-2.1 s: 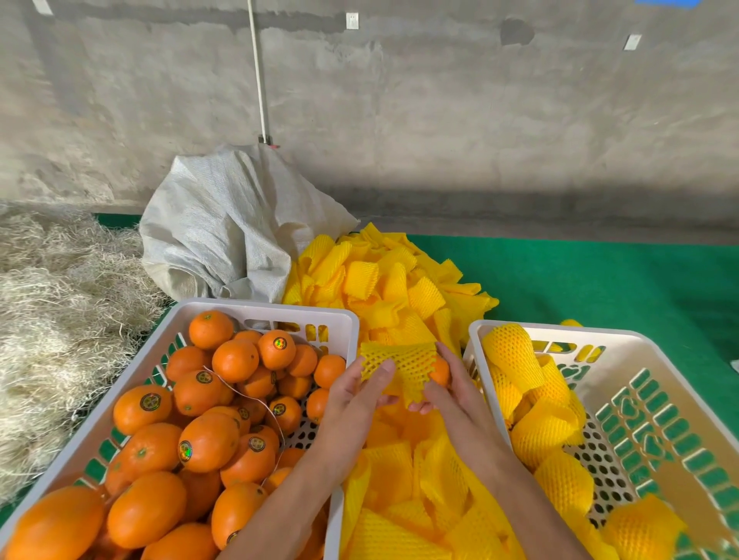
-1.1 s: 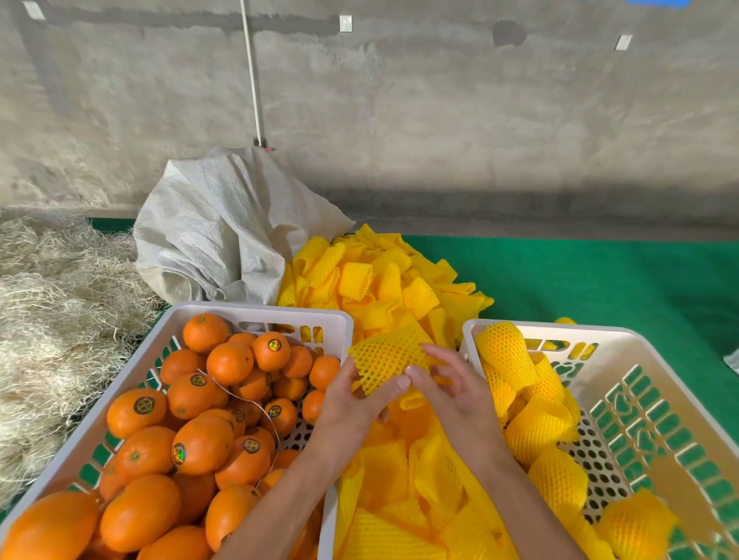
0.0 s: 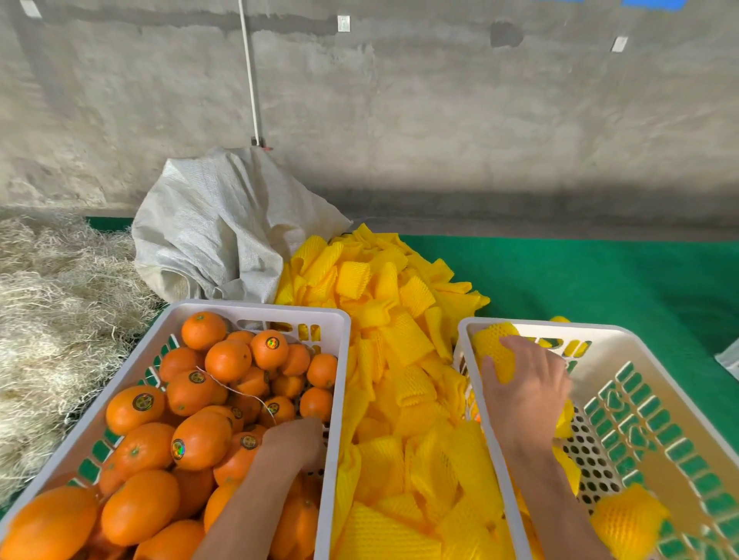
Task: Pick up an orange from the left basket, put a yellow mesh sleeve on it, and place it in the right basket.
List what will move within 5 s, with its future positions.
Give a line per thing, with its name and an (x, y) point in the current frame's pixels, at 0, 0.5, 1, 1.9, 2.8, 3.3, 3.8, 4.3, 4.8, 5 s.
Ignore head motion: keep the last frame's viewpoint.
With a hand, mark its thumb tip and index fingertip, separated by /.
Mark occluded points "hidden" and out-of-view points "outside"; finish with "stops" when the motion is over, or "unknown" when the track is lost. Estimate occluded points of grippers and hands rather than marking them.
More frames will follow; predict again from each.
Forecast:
orange: hidden hidden (315, 351) (415, 362) (386, 369) (394, 355) (383, 358) (390, 359) (399, 359) (441, 353)
yellow mesh sleeve: hidden hidden (426, 390) (442, 368) (399, 352) (399, 351) (386, 352) (389, 359) (397, 357) (436, 353)
left hand: (324, 453)/(316, 440) (320, 481)/(319, 459) (327, 354)/(303, 326) (409, 369)/(398, 352) (403, 374)/(388, 390) (391, 372)/(399, 360) (371, 366)/(385, 358) (374, 368)/(381, 361) (387, 383)/(406, 375) (382, 362)/(398, 363)
right hand: (489, 362)/(504, 345) (416, 410)/(409, 376) (412, 378)/(409, 378) (414, 371)/(408, 359) (410, 373)/(407, 365) (408, 367)/(407, 379) (415, 361)/(429, 333) (437, 356)/(415, 366) (413, 364)/(429, 330) (413, 363)/(472, 322)

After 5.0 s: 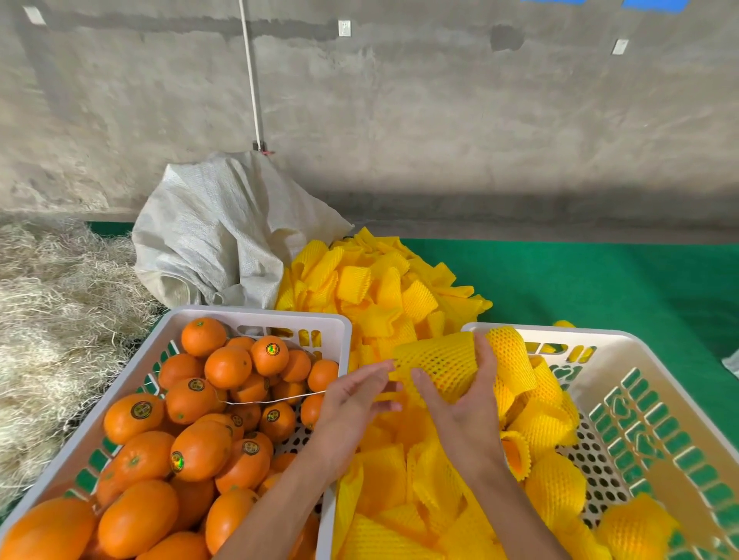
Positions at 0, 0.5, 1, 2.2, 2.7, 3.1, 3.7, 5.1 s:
orange: (445, 367) (550, 517) (550, 517) (550, 517) (550, 517) (550, 517) (550, 517) hidden
yellow mesh sleeve: (439, 367) (550, 517) (550, 517) (550, 517) (550, 517) (550, 517) (550, 517) hidden
orange: hidden hidden hidden hidden (315, 411) (346, 353) (359, 365) (394, 395)
yellow mesh sleeve: hidden hidden (417, 433) (416, 431) (416, 426) (412, 438) (391, 420) (398, 412)
left hand: (384, 369)/(400, 370) (331, 443)/(333, 421) (318, 485)/(321, 465) (337, 488)/(325, 462) (327, 417)/(324, 400) (346, 354)/(331, 325) (377, 376)/(378, 348) (386, 366)/(399, 357)
right hand: (415, 371)/(475, 328) (440, 385)/(473, 334) (403, 453)/(415, 405) (405, 455)/(413, 421) (423, 443)/(423, 435) (397, 451)/(405, 418) (394, 399)/(390, 386) (426, 357)/(404, 363)

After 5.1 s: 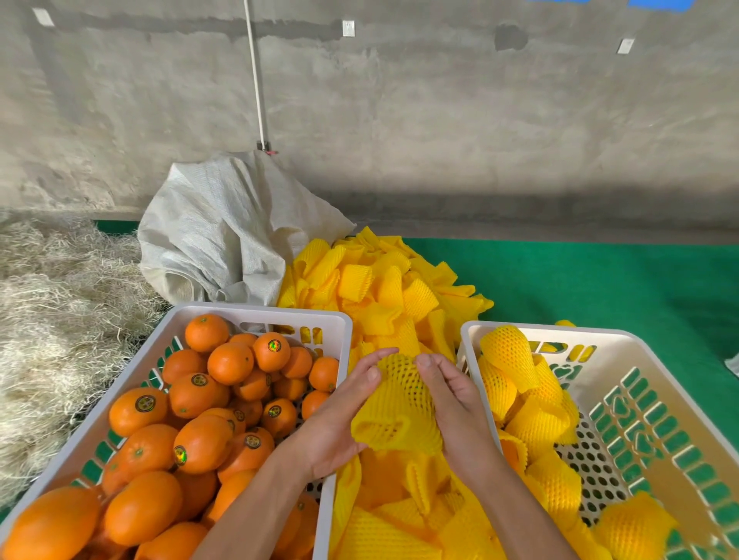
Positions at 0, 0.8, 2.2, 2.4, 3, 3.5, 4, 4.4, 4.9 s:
orange: (393, 390) (404, 411) (393, 400) (378, 386) (400, 376) (404, 384) (383, 373) (375, 364) (375, 366)
yellow mesh sleeve: (396, 406) (410, 419) (426, 379) (404, 357) (432, 366) (424, 374) (389, 360) (383, 346) (388, 362)
left hand: (384, 361)/(398, 353) (401, 365)/(429, 369) (395, 371)/(420, 371) (382, 361)/(401, 356) (395, 377)/(403, 381) (405, 384)/(384, 387) (374, 383)/(394, 381) (388, 370)/(391, 361) (376, 360)/(373, 356)
right hand: (424, 353)/(403, 359) (436, 353)/(423, 366) (434, 380)/(424, 374) (424, 361)/(425, 355) (432, 366)/(426, 361) (440, 360)/(435, 360) (397, 381)/(401, 381) (396, 386)/(403, 350) (386, 396)/(395, 389)

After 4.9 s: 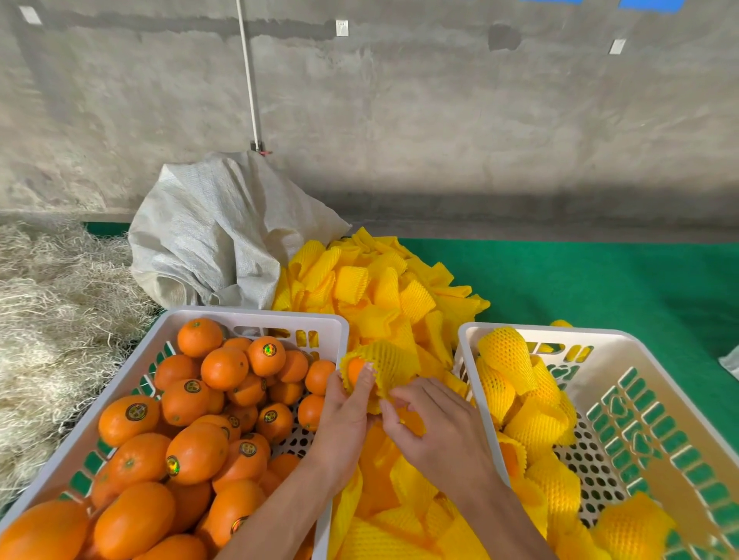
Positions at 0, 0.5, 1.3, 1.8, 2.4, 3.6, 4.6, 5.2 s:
orange: (372, 371) (467, 347) (596, 460) stops
yellow mesh sleeve: (386, 367) (464, 342) (602, 461) stops
orange: hidden hidden hidden hidden hidden (297, 387) (353, 370) (349, 373)
yellow mesh sleeve: hidden hidden hidden (398, 455) (397, 452) (383, 399) (386, 381) (404, 384)
left hand: (373, 364)/(370, 360) (366, 367)/(368, 344) (306, 479)/(310, 463) (313, 461)/(309, 445) (294, 465)/(293, 439) (325, 394)/(298, 364) (334, 348)/(367, 360) (374, 378)/(344, 341)
right hand: (383, 401)/(393, 393) (449, 368)/(464, 323) (391, 444)/(382, 405) (396, 454)/(388, 441) (396, 445)/(391, 439) (413, 371)/(417, 371) (399, 378)/(392, 363) (406, 373)/(416, 376)

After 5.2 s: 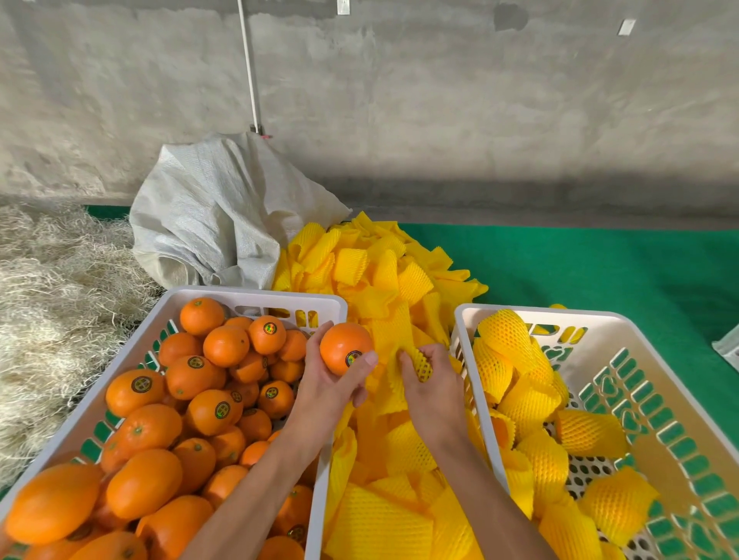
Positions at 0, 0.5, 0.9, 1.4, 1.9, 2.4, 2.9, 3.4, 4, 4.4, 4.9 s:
orange: (346, 349) (362, 373) (374, 379) (374, 375) (361, 363) (355, 355) (355, 345) (359, 347) (368, 347) (377, 353) (353, 345)
yellow mesh sleeve: (401, 360) (407, 361) (399, 362) (402, 353) (385, 344) (374, 339) (361, 338) (367, 340) (368, 342) (378, 351) (353, 345)
left hand: (371, 352)/(342, 319) (383, 366)/(368, 356) (395, 379)/(375, 361) (401, 380)/(379, 350) (383, 377)/(353, 324) (376, 371)/(345, 341) (362, 369)/(356, 332) (374, 344)/(348, 345) (388, 373)/(351, 328) (380, 362)/(357, 327) (365, 359)/(333, 326)
right hand: (402, 350)/(412, 353) (411, 351)/(424, 346) (384, 380)/(386, 351) (406, 350)/(401, 337) (386, 362)/(381, 347) (374, 367)/(366, 352) (365, 381)/(382, 353) (389, 366)/(392, 367) (388, 354)/(391, 339) (378, 359)/(384, 333) (376, 366)/(375, 359)

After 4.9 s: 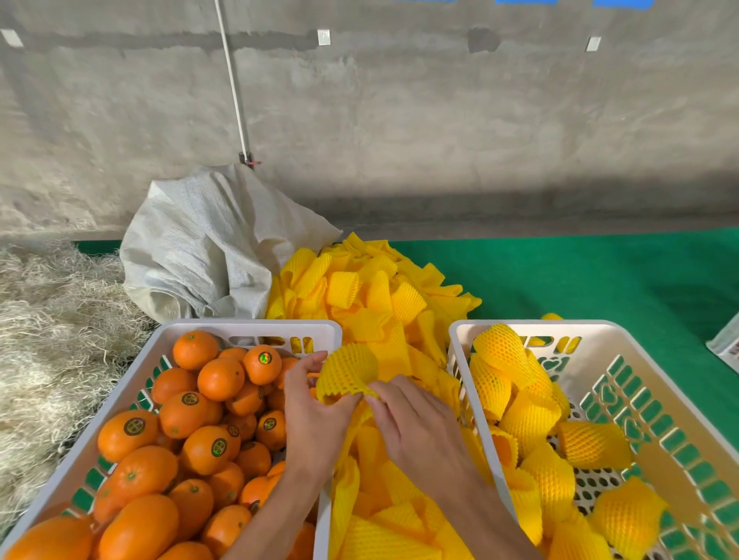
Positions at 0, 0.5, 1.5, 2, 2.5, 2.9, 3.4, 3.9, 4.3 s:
orange: (349, 372) (364, 383) (394, 375) (498, 366) (602, 492) stops
yellow mesh sleeve: (349, 372) (363, 386) (394, 372) (498, 358) (602, 492) stops
orange: hidden hidden hidden hidden hidden hidden (306, 384) (349, 409) (353, 416)
yellow mesh sleeve: hidden hidden hidden hidden (401, 441) (397, 456) (394, 369) (367, 362) (398, 367)
left hand: (363, 385)/(329, 354) (371, 397)/(351, 356) (384, 404)/(369, 353) (323, 434)/(319, 430) (318, 456)/(307, 422) (322, 503)/(325, 450) (321, 355)/(328, 363) (370, 370)/(371, 374) (371, 387)/(370, 394)
right hand: (373, 393)/(372, 385) (403, 368)/(388, 351) (396, 367)/(415, 341) (463, 366)/(483, 346) (385, 451)/(390, 412) (395, 444)/(396, 432) (408, 385)/(417, 376) (380, 397)/(377, 374) (428, 373)/(414, 360)

